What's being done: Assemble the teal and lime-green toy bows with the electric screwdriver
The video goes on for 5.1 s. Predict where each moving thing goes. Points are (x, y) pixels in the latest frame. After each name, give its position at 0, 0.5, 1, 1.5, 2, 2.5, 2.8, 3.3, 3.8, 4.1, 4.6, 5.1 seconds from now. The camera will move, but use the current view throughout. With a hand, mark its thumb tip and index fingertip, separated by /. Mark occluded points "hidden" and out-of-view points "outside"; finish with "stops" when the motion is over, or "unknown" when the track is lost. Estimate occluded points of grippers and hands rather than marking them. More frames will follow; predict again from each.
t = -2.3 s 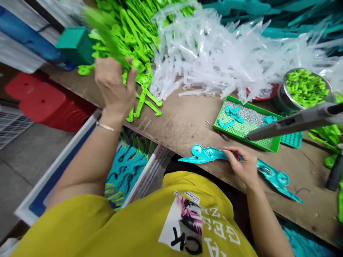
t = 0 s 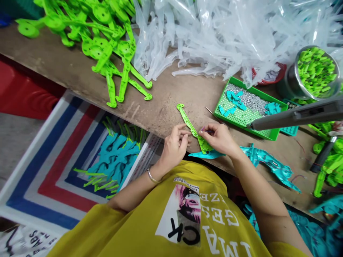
lime-green bow limb half (ribbed inner side): (193, 130) (193, 129) (193, 128) (193, 129) (188, 121) (194, 130) stops
left hand: (188, 135)/(187, 127) (194, 135)/(188, 125) (202, 137)/(193, 133) (199, 138)/(194, 133) (196, 139)/(194, 133) (195, 133)/(191, 123) (195, 132)/(190, 121) (197, 129)/(190, 122) (196, 131)/(189, 123) (196, 130)/(189, 123) (196, 131)/(191, 118) (196, 130)/(190, 118)
right hand: (199, 132)/(200, 136) (199, 132)/(197, 134) (202, 136)/(200, 135) (197, 147)/(195, 136) (195, 137)/(183, 129) (197, 126)/(192, 127) (195, 126)/(192, 127) (194, 125)/(188, 123) (191, 123)/(184, 124) (192, 120)/(190, 121) (191, 119)/(186, 119) (191, 117)/(183, 113)

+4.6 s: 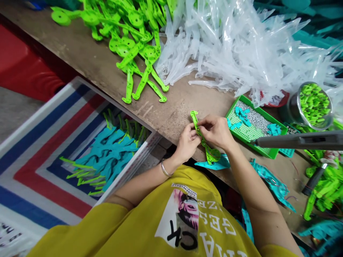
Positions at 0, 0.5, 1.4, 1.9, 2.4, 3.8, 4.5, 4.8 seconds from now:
left hand: (204, 138)/(200, 125) (204, 138)/(200, 126) (203, 139)/(199, 126) (203, 138)/(199, 126) (207, 137)/(199, 126) (210, 146)/(198, 127) (210, 147)/(196, 122) (211, 146)/(190, 117)
right hand: (201, 127)/(196, 126) (202, 125)/(194, 120) (202, 127)/(199, 126) (200, 130)/(196, 128) (209, 128)/(205, 116) (218, 158)/(216, 154) (214, 154)/(212, 154) (214, 153)/(213, 153)

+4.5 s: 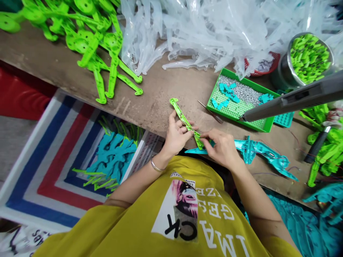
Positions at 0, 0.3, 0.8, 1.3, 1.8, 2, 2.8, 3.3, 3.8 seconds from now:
left hand: (197, 132)/(179, 110) (197, 132)/(172, 106) (196, 132)/(187, 110) (196, 133)/(192, 123) (196, 132)/(191, 123) (194, 132)/(190, 119) (207, 153)/(210, 140) (206, 151)/(215, 140) (205, 150)/(216, 141)
right hand: (202, 139)/(201, 139) (202, 139)/(202, 138) (202, 137)/(201, 136) (202, 138)/(203, 141) (209, 142)/(206, 144) (209, 140)/(206, 142) (215, 138)/(214, 139) (221, 145)/(216, 144) (225, 140)/(219, 142)

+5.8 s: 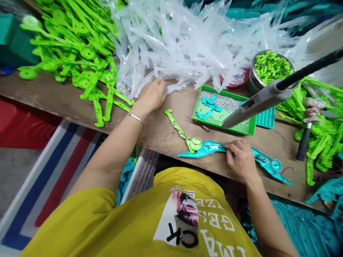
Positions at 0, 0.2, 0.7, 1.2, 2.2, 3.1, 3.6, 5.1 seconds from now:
translucent white plastic blade: hidden (157, 105) (170, 139) (175, 134) (176, 133) stops
right hand: (229, 149)/(223, 148) (229, 148)/(225, 148) (186, 160)/(181, 154) (201, 140)/(200, 132) (190, 145)/(188, 137) stops

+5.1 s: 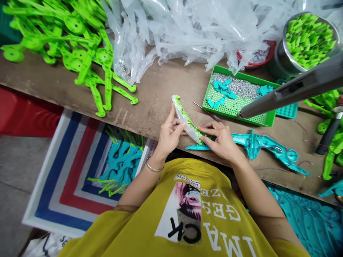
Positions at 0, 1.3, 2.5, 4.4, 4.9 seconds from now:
left hand: (188, 124)/(175, 103) (194, 131)/(175, 106) (192, 131)/(175, 109) (71, 40)/(59, 40) unknown

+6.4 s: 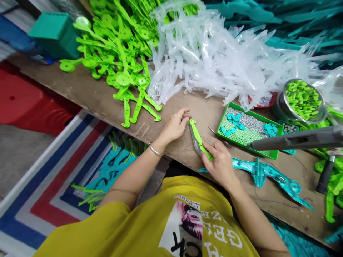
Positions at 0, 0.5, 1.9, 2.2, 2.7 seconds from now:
left hand: (188, 118)/(191, 111) (194, 125)/(193, 113) (206, 144)/(198, 136) (217, 157)/(209, 151) (221, 158)/(211, 151)
right hand: (203, 152)/(201, 143) (198, 149)/(201, 140) (196, 141)/(194, 142) (201, 142)/(199, 145) (214, 143)/(214, 148)

